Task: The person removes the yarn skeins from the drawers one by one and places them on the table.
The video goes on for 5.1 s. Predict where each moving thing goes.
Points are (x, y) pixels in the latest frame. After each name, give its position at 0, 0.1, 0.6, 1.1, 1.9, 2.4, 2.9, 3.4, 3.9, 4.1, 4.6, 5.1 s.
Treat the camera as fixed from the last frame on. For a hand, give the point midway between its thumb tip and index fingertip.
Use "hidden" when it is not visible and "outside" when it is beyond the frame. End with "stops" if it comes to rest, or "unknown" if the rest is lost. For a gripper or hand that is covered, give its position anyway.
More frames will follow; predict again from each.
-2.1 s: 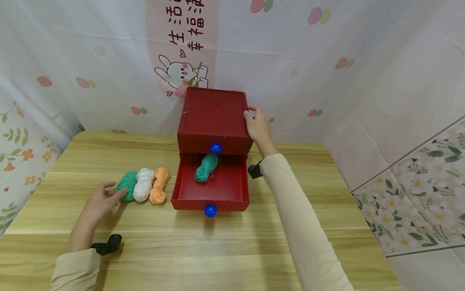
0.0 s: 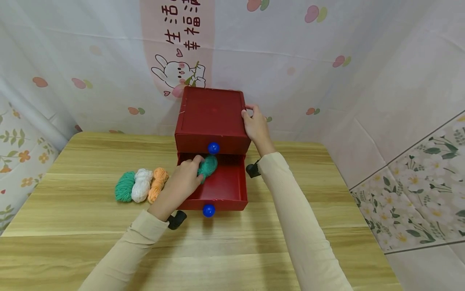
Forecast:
teal green yarn skein: (206, 168) (208, 170) (204, 168) (157, 166) (101, 181) (105, 186) stops
left hand: (206, 169) (205, 171) (198, 173) (151, 172) (95, 187) (100, 190) (103, 191) (94, 185) (133, 189) (163, 198) (210, 217) (213, 214)

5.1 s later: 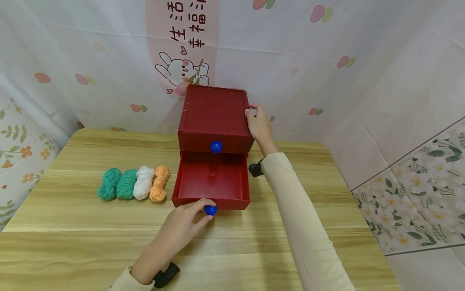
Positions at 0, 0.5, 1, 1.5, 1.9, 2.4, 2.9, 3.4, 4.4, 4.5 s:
red drawer with blue knob: (211, 184) (212, 183) (213, 177) (214, 176) (213, 172) (214, 166) (215, 161) stops
left hand: (216, 213) (218, 211) (218, 200) (219, 198) (218, 189) (219, 177) (219, 165) (219, 164) (212, 177) (213, 177)

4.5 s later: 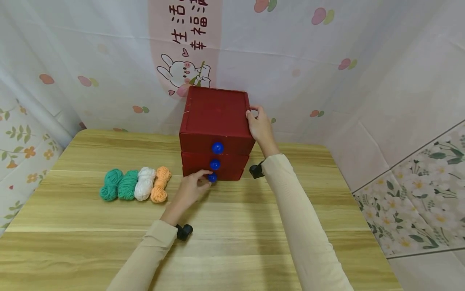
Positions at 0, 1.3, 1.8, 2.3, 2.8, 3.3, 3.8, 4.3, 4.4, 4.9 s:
red drawer with blue knob: (214, 175) (213, 178) (213, 183) (213, 184) (213, 185) (212, 190) stops
light pink yarn skein: hidden (219, 182) (219, 182) (219, 182) (219, 182) (219, 182) (219, 182) (219, 182) (222, 198) (222, 199)
left hand: (214, 178) (216, 188) (216, 200) (218, 216) (216, 201) (214, 213) (209, 202) (220, 194) (221, 195) (218, 201)

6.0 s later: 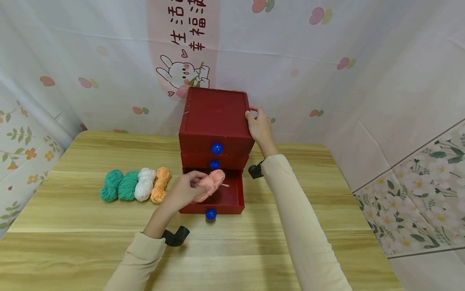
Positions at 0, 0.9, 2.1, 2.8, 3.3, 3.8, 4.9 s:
light pink yarn skein: (210, 184) (99, 179) (96, 183) stops
left hand: (210, 183) (98, 177) (89, 180) (96, 179) (90, 176) (131, 167) (202, 187)

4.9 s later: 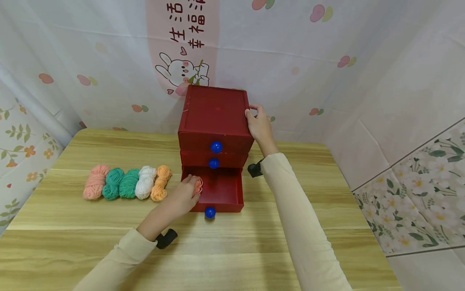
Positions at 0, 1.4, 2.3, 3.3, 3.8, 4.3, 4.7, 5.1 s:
coral yarn skein: (196, 185) (206, 187) (151, 180) (100, 181) (75, 182) stops
left hand: (201, 186) (208, 185) (150, 171) unknown

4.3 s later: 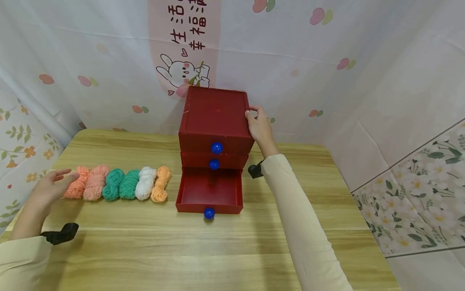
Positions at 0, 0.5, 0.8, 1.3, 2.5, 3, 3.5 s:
red drawer with blue knob: (210, 192) (210, 192) (210, 192) (211, 192) (212, 183) (212, 176) (212, 174)

